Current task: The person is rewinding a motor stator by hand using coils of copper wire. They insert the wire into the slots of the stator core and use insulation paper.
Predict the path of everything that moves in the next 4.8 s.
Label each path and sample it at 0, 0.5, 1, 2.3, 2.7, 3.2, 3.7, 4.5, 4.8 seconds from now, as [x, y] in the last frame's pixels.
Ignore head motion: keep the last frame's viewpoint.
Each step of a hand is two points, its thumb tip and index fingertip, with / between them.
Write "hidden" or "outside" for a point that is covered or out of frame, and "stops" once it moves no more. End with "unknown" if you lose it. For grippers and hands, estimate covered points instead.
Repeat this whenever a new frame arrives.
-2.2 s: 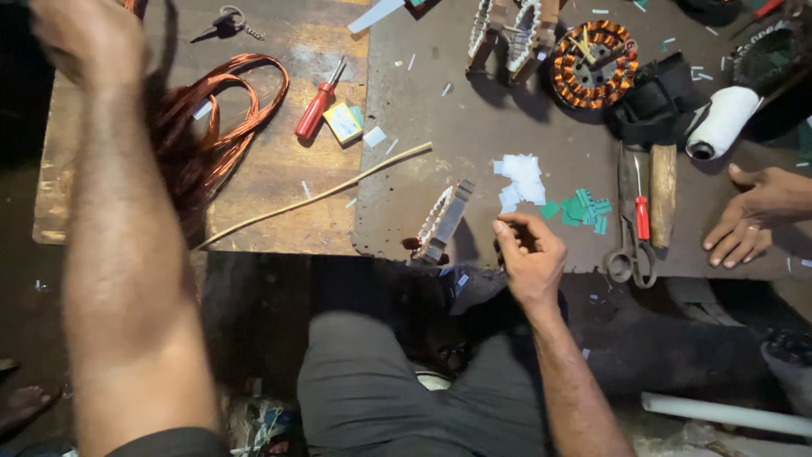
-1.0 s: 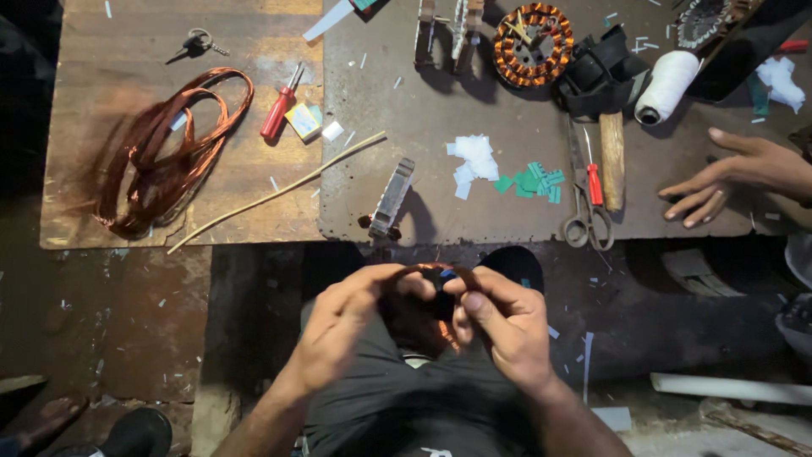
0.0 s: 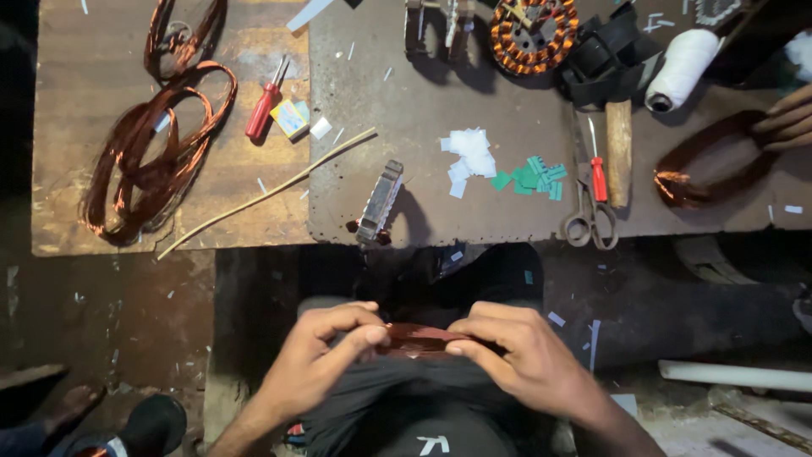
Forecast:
steel stator core: [379, 202] [379, 202] [379, 202] [379, 202] [379, 202] [379, 202] [379, 202] [401, 227] [402, 226]
copper wire coil: [417, 340] [421, 329] [413, 299] [430, 259] [437, 264] [470, 286] [530, 295] [435, 242] [423, 233]
left hand: [373, 331]/[376, 343] [340, 342]/[341, 349] [342, 290]/[346, 314] [409, 287]/[414, 275] [413, 285]/[420, 278] [355, 258]/[365, 254] [393, 202]/[373, 181] [373, 228]/[375, 225] [386, 224]/[387, 226]
right hand: [461, 347]/[459, 335] [525, 329]/[518, 327] [506, 305]/[497, 332] [429, 301]/[430, 287] [435, 305]/[437, 289] [473, 317]/[477, 302] [498, 296]/[504, 289] [426, 262]/[428, 252] [410, 252]/[419, 237]

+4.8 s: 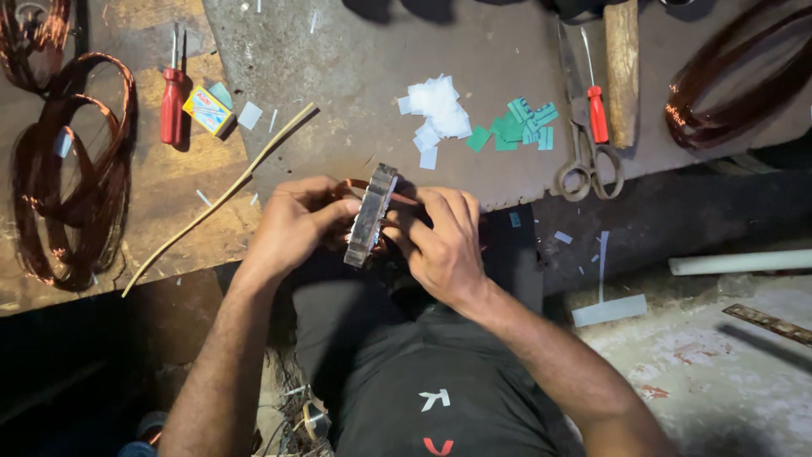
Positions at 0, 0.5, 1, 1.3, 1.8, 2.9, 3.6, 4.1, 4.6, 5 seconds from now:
copper wire coil: [401, 207] [397, 209] [399, 210] [393, 218] [393, 223] [398, 223] [424, 232] [405, 221] stops
green insulation paper piece: [478, 138] [478, 138] [478, 138] [478, 138] [478, 138] [478, 138] [480, 147] [501, 212] [422, 304] [420, 239]
left hand: [356, 205]/[360, 204] [353, 214]/[354, 210] [354, 212]/[351, 207] [353, 210]/[341, 190] [357, 209]/[362, 187] [360, 205]/[367, 183] [358, 195]/[361, 181] [250, 219]/[250, 221] [412, 307]/[415, 282] [289, 258]/[298, 255]
right hand: [390, 235]/[396, 216] [390, 235]/[393, 219] [394, 235]/[402, 221] [415, 223]/[407, 214] [419, 218]/[408, 206] [409, 214]/[413, 209] [474, 168]/[475, 144] [505, 214]/[505, 200] [434, 303]/[436, 281] [428, 253]/[433, 239]

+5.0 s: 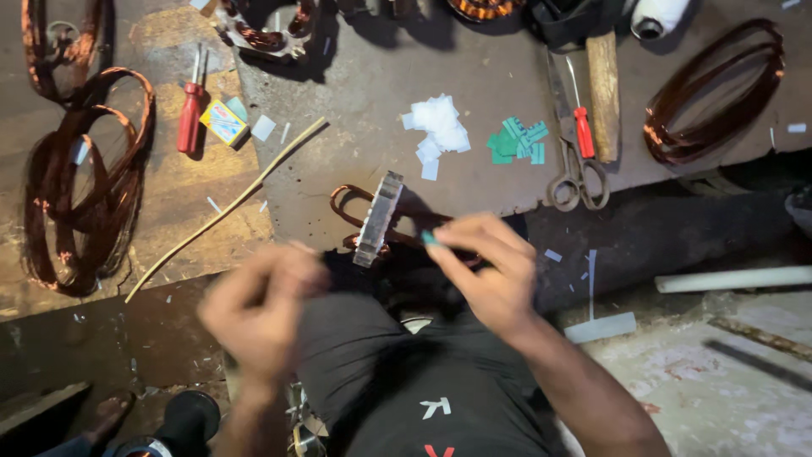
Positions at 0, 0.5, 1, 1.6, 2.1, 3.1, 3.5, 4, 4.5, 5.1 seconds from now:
copper wire coil: [406, 227] [400, 225] [401, 224] [427, 230] [427, 229] [410, 218] [410, 218] [410, 218] [410, 218] [422, 222]
green insulation paper piece: hidden hidden [500, 139] [500, 139] [493, 189] [432, 303] [401, 232] [396, 229] hidden hidden
left hand: [304, 258]/[312, 256] [366, 203]/[368, 186] [363, 207]/[368, 187] [356, 195]/[360, 180] [345, 193]/[351, 179] [421, 314]/[421, 293] [316, 231]/[319, 218] [352, 235]/[364, 215] [354, 236]/[365, 214] [332, 206]/[336, 190]
right hand: [433, 256]/[438, 242] [401, 219]/[415, 219] [413, 221]/[407, 203] [495, 179]/[495, 158] [488, 213]/[499, 183] [436, 307]/[439, 289] [410, 246]/[415, 230] [397, 237]/[401, 223] [407, 244]/[398, 225] [483, 239]/[482, 225]

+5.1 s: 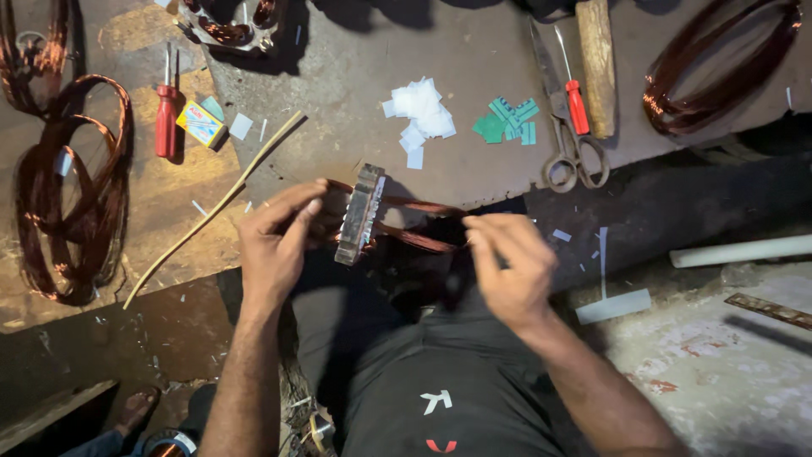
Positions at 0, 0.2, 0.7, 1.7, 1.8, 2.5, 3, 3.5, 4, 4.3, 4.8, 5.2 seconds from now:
steel stator core: [360, 215] [355, 215] [365, 215] [380, 187] [380, 187] [380, 187] [380, 187] hidden hidden hidden [368, 219] [368, 221]
copper wire coil: [400, 221] [401, 222] [435, 233] [463, 241] [462, 239] [444, 235] [473, 198] [452, 185] [437, 207] [431, 198] [416, 197] [404, 196]
left hand: [316, 205]/[319, 188] [315, 194]/[308, 175] [349, 205]/[351, 190] [537, 230]/[514, 223] [538, 213]/[515, 207] [543, 193]/[514, 183] [477, 126]/[472, 124] [474, 138]/[456, 134] [526, 71]/[465, 122] [474, 27]/[467, 72] [351, 215]/[360, 201] [354, 218]/[356, 207]
right hand: [474, 231]/[472, 218] [472, 232]/[465, 220] [514, 245]/[500, 241] [525, 236]/[523, 228] [536, 226]/[534, 219] [493, 255]/[483, 253] [459, 197]/[451, 189] [440, 199]/[424, 194] [405, 240]/[401, 231] [395, 242]/[389, 230] [404, 252]/[381, 228] [404, 247]/[399, 239]

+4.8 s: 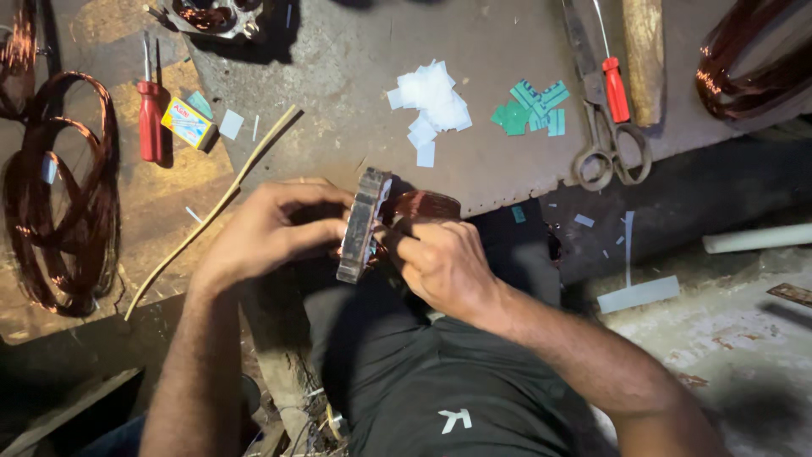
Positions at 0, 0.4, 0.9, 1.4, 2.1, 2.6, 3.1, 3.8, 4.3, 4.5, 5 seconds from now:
copper wire coil: [416, 209] [405, 210] [403, 207] [403, 205] [393, 205] [391, 200] [391, 202] [395, 206] [393, 206] [394, 207] [414, 235]
left hand: [346, 222]/[356, 204] [349, 224]/[352, 210] [349, 221]/[351, 215] [352, 229]/[349, 218] [343, 228]/[341, 218] [347, 219]/[348, 200] [349, 222]/[351, 198] [347, 214]/[354, 195] [348, 214]/[344, 197] [346, 212]/[335, 190] [348, 212]/[358, 193]
right hand: [406, 258]/[380, 234] [405, 254]/[400, 246] [394, 249]/[389, 238] [391, 250]/[392, 240] [395, 258]/[392, 241] [413, 244]/[392, 238] [418, 252]/[388, 241] [421, 260]/[393, 234] [424, 250]/[416, 231] [435, 230]/[437, 190] [466, 239]/[464, 223]

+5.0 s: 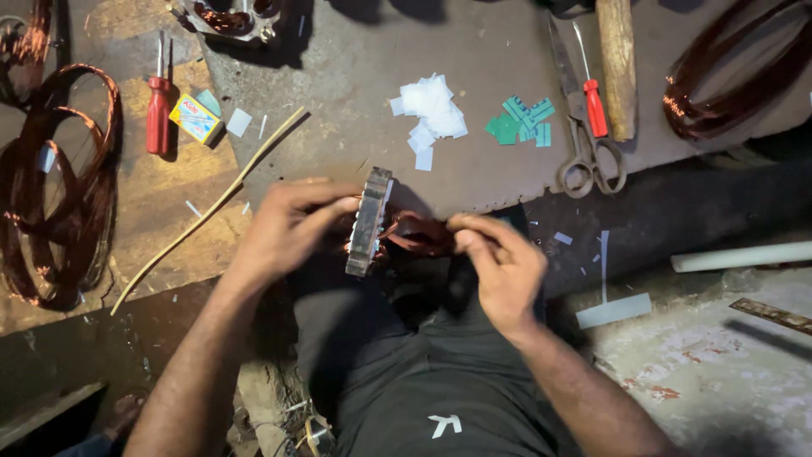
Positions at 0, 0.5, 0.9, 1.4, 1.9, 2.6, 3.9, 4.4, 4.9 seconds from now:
steel stator core: [369, 221] [371, 217] [368, 216] [370, 219] [369, 219] [365, 219] [371, 220] [358, 219] [347, 236]
copper wire coil: [412, 232] [409, 230] [397, 225] [397, 224] [396, 223] [394, 223] [417, 237] [410, 234] [404, 217]
left hand: [353, 208]/[362, 193] [362, 202]/[360, 196] [358, 198]/[358, 193] [353, 204]/[356, 189] [346, 200]/[353, 186] [354, 200]/[379, 162] [362, 194]/[378, 167] [387, 209]/[389, 170] [370, 206]/[353, 167]
right hand: [460, 237]/[458, 223] [433, 224]/[430, 210] [418, 218]/[412, 200] [422, 214]/[408, 205] [422, 217]/[409, 210] [422, 214]/[413, 207] [460, 260]/[455, 241] [457, 256]/[446, 248] [477, 241]/[457, 227]

